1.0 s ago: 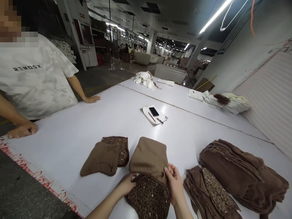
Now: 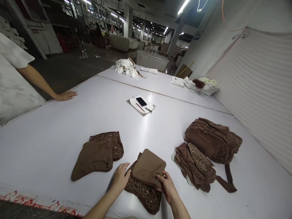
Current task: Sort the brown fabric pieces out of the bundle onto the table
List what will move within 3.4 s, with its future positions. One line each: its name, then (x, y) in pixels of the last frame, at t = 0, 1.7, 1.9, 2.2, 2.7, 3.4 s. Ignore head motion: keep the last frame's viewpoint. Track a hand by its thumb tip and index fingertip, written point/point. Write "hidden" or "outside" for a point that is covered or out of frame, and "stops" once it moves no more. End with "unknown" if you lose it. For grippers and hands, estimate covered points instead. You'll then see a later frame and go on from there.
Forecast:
plain brown fabric piece: (149, 168) (232, 185) stops
leopard-print brown fabric piece: (145, 193) (226, 185) stops
leopard-print brown fabric piece: (199, 158) (195, 158) (199, 159) (201, 160) (192, 167) (191, 165)
right hand: (158, 174)/(160, 172) (214, 164)/(213, 165) (218, 162)/(216, 162) (221, 166)/(216, 164) (208, 177)/(203, 169) (209, 176)/(205, 174)

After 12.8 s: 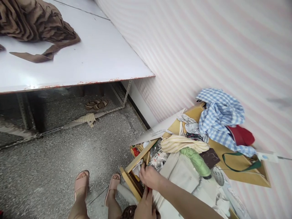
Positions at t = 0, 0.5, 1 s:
leopard-print brown fabric piece: (129, 213) (136, 212) (132, 217)
right hand: (144, 176)/(140, 170) (143, 175)/(143, 172) (151, 190)/(150, 176)

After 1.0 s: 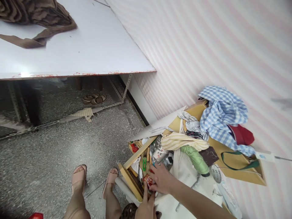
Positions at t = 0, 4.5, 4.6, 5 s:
leopard-print brown fabric piece: (129, 212) (133, 198) (133, 199) (128, 216)
green thread snips in clear sleeve: (145, 164) (151, 166) (150, 169) (132, 182)
left hand: (89, 169)/(95, 171) (133, 191)/(131, 183) (135, 190)/(134, 181) (137, 193)/(133, 194)
right hand: (149, 187)/(149, 172) (152, 170)/(152, 172) (151, 173)/(150, 175) (134, 199)/(135, 201)

